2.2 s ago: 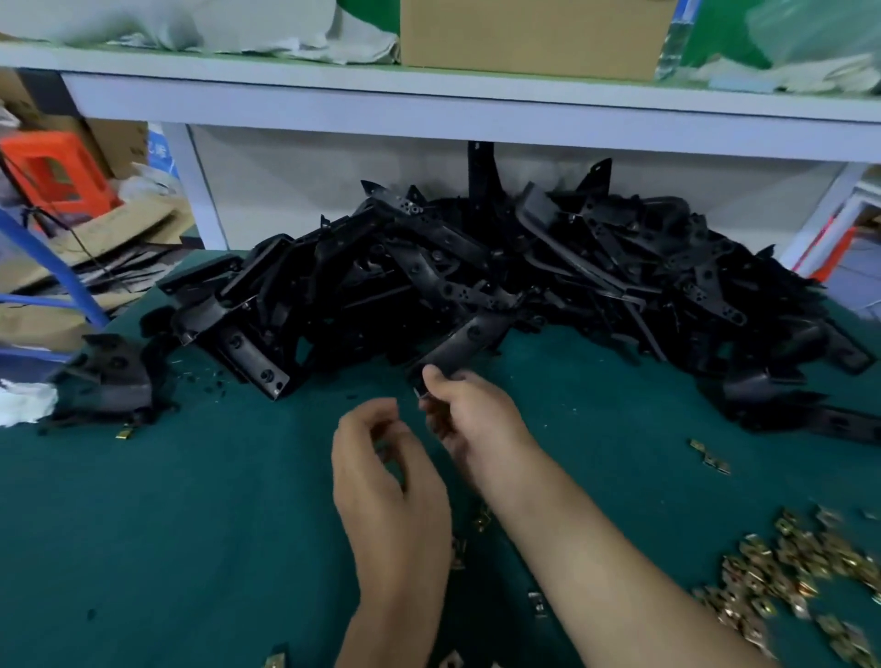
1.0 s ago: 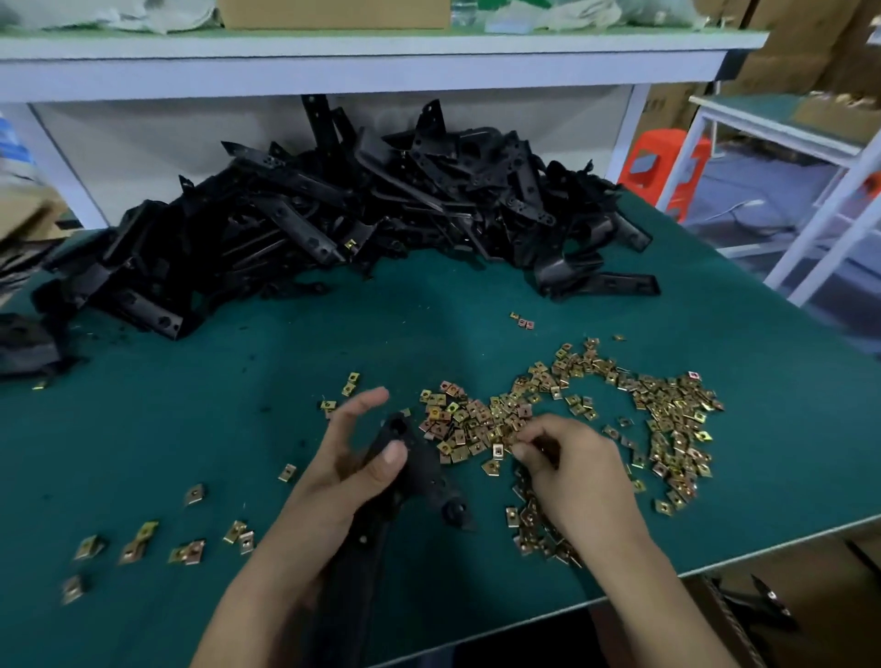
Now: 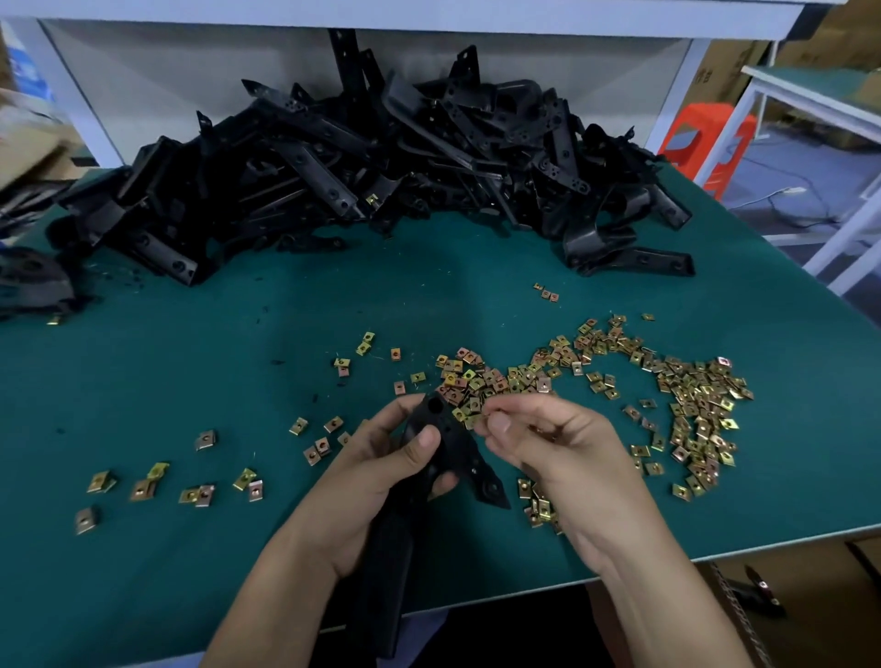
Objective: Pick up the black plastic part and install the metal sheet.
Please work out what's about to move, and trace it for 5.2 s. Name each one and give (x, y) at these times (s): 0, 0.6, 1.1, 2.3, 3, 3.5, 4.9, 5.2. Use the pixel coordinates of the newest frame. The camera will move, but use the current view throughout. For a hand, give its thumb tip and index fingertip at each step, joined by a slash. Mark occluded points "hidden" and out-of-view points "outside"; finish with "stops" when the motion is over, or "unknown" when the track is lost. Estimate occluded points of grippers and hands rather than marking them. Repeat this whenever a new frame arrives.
black plastic bracket: (413, 482) (413, 497) stops
brass metal clip: (480, 419) (465, 425) (469, 429) (455, 425) stops
brass metal clip: hidden hidden hidden hidden hidden (529, 411) (513, 418) (510, 425)
right hand: (488, 424)/(484, 406) (477, 426)/(464, 410) (475, 433)/(467, 422) (512, 436)/(518, 411) (518, 430)/(512, 420) (539, 415)/(523, 397) (518, 412)/(505, 413) (519, 433)/(505, 422)

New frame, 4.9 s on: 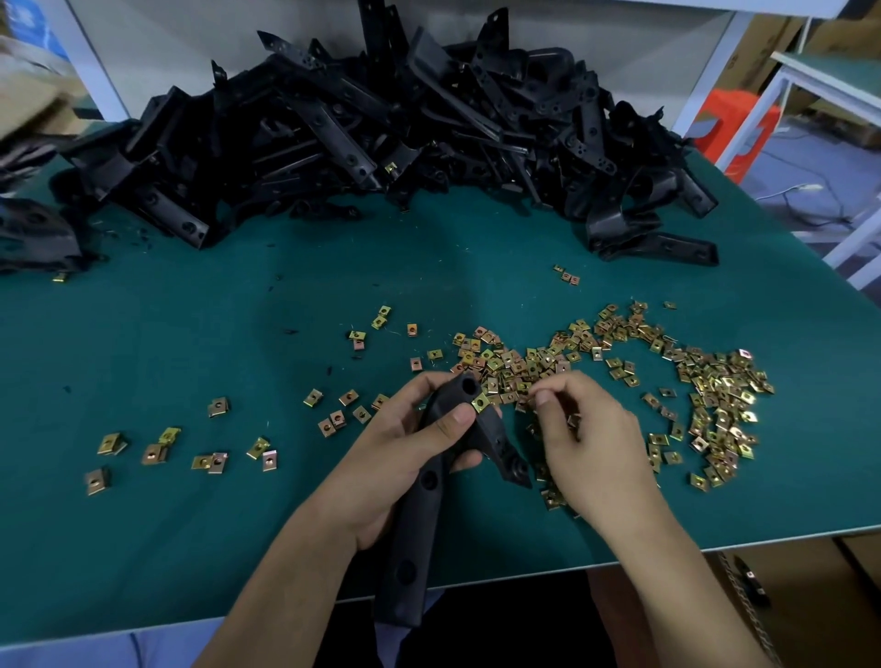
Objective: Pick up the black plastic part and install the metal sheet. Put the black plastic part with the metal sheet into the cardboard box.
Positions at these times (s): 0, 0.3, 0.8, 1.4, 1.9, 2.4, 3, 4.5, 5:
black plastic bracket: (431, 472) (430, 472) (430, 473) (430, 471) (422, 473) (422, 473) (426, 476) outside outside
brass metal clip: (480, 402) (480, 402) (480, 402) (479, 403) (476, 399) (475, 397) (475, 405) outside hidden
brass metal clip: (534, 399) (532, 407) (526, 407) (521, 408) (524, 420) (525, 432) (509, 449) outside hidden
left hand: (474, 409)/(478, 392) (474, 410)/(477, 388) (472, 411)/(477, 391) (473, 409)/(478, 388) (467, 410)/(476, 386) (466, 410)/(474, 389) (467, 415)/(477, 395) outside outside
right hand: (540, 394)/(527, 394) (540, 415)/(528, 403) (542, 426)/(518, 403) (518, 415)/(517, 406) (534, 431)/(526, 418) (530, 418)/(514, 430) (506, 424)/(503, 460) outside outside

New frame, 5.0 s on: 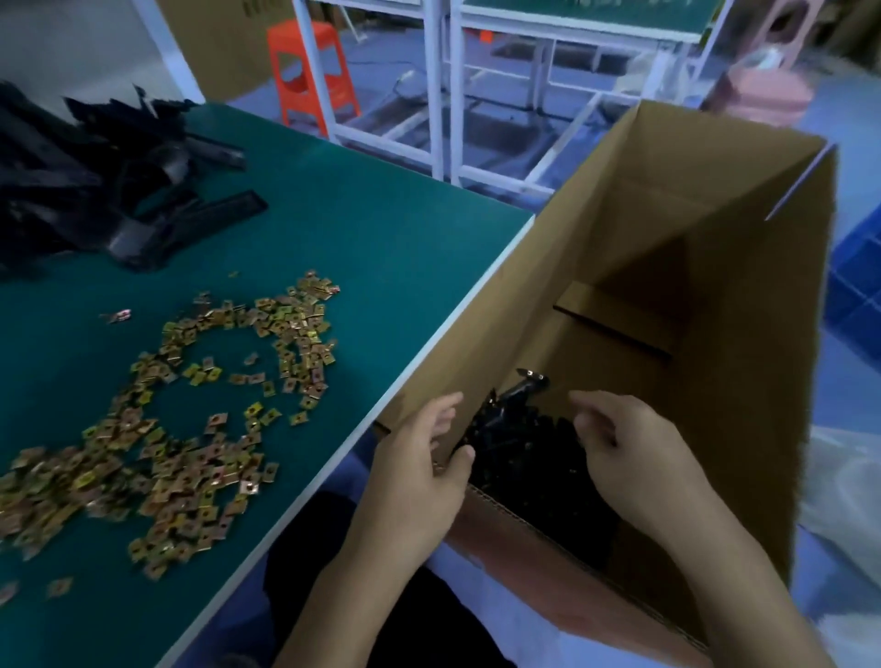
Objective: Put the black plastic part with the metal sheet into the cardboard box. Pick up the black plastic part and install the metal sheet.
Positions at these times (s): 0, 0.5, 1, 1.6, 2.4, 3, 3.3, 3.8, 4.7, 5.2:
brass metal clip: hidden hidden hidden hidden hidden hidden hidden (84, 465) outside outside
left hand: (467, 444)/(467, 389) (6, 528)/outside outside outside outside outside outside outside outside outside
right hand: (581, 415)/(565, 387) (63, 512)/(39, 431) outside outside outside (111, 508)/(135, 427) (129, 498)/(117, 472) (92, 463)/(74, 465) outside outside

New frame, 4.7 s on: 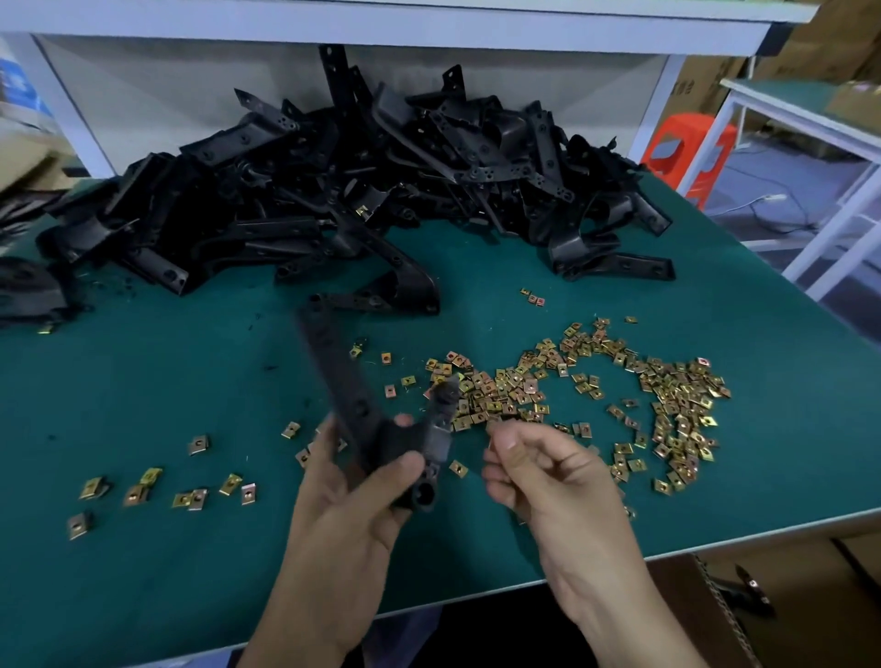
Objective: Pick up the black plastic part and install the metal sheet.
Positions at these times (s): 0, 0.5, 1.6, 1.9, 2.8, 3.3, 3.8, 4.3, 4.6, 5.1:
black plastic bracket: (374, 427) (366, 466) (361, 485) (354, 482) (367, 475) (366, 473) (357, 475) (353, 480) (354, 479) (369, 485)
brass metal clip: (493, 426) (459, 446) (430, 460) (425, 458) (435, 446) (439, 448) (434, 444) (432, 446) (433, 448) (447, 470)
brass metal clip: hidden hidden hidden (563, 427) (497, 452) (457, 487) (458, 471) (453, 472) (452, 490) hidden
left hand: (430, 474)/(374, 387) (427, 470)/(414, 450) (413, 486)/(393, 484) (409, 483)/(386, 484) (435, 495)/(398, 472) (435, 494)/(399, 472) (430, 494)/(399, 470) (428, 495)/(396, 472) (433, 503)/(398, 470) (442, 532)/(405, 482)
right hand: (501, 437)/(487, 431) (468, 450)/(455, 437) (547, 425)/(543, 399) (553, 434)/(559, 424) (488, 468)/(473, 454) (462, 504)/(439, 485) (472, 481)/(458, 469) (462, 494)/(456, 478) (455, 506)/(453, 486) (449, 548)/(456, 499)

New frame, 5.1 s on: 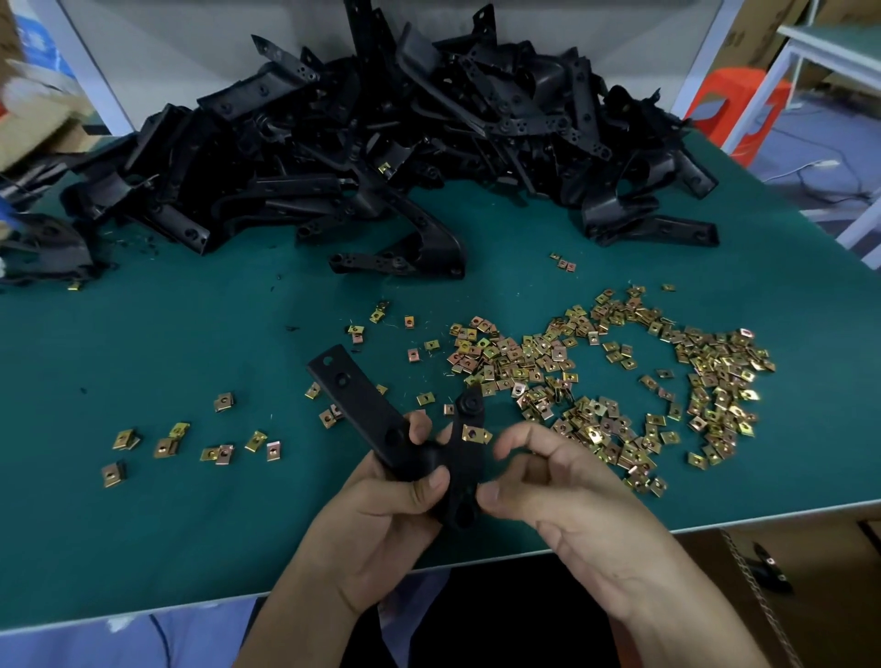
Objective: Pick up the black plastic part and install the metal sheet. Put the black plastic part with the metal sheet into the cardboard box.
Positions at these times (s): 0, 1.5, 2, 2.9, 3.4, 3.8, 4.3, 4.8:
black plastic bracket: (399, 443) (791, 483) outside hidden hidden hidden hidden hidden
black plastic bracket: (434, 249) (434, 249) (434, 249) (434, 249) (413, 260) (399, 289) (378, 391) (402, 414)
black plastic bracket: hidden hidden hidden hidden (324, 285) (348, 289) stops
brass metal clip: (475, 434) outside outside hidden hidden hidden hidden hidden
left hand: (470, 495)/(431, 444) (765, 454)/(773, 371) outside (369, 290)/(367, 257) (373, 285)/(355, 265) (438, 314)/(355, 275) (435, 392)/(395, 395) (475, 429)/(415, 428)
right hand: (478, 511)/(484, 463) (850, 538)/outside outside (428, 282)/(455, 218) (433, 266)/(442, 250) (434, 336)/(413, 343) (557, 406)/(569, 382) (584, 387)/(579, 363)

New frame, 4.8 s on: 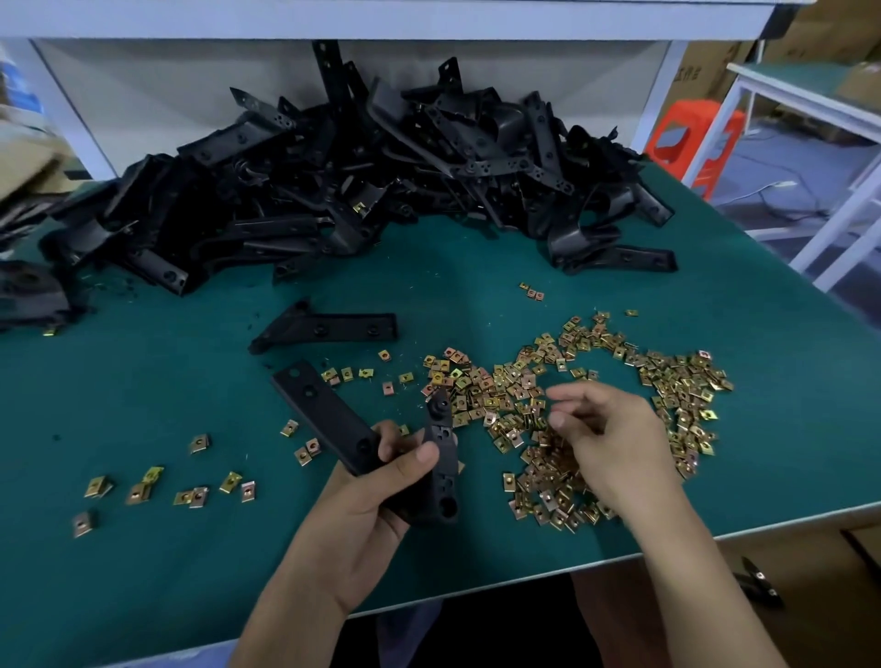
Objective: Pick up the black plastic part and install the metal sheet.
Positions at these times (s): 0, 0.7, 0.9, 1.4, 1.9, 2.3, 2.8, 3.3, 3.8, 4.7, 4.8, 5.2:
black plastic bracket: (369, 452) (376, 462) (377, 467) (389, 476) (400, 472) (402, 470) (402, 470) (388, 476) (386, 481) (417, 490) (450, 492) (709, 544)
brass metal clip: hidden (466, 444) (466, 451) (471, 462) (476, 473) (478, 472) (479, 471) (461, 458) (459, 463) (504, 463) (538, 468) (816, 553)
brass metal clip: hidden hidden hidden hidden hidden (618, 441) (636, 441) (477, 517) (469, 521) (514, 516) (548, 522) (828, 621)
left hand: (437, 464)/(384, 464) (441, 452)/(398, 471) (443, 462)/(398, 477) (460, 480)/(411, 489) (458, 478)/(413, 486) (459, 477)/(415, 483) (462, 478)/(418, 482) (451, 483)/(409, 486) (455, 492)/(408, 491) (503, 492)/(446, 502) (536, 494)/(474, 500) (793, 572)/(742, 539)
right hand: (550, 414)/(544, 392) (468, 445)/(462, 416) (465, 455)/(464, 422) (451, 475)/(464, 444) (619, 472)/(604, 455) (622, 460)/(615, 453) (653, 436)/(634, 431) (475, 529)/(471, 501) (474, 535)/(476, 487) (498, 529)/(530, 451) (530, 535)/(562, 458) (796, 624)/(835, 572)

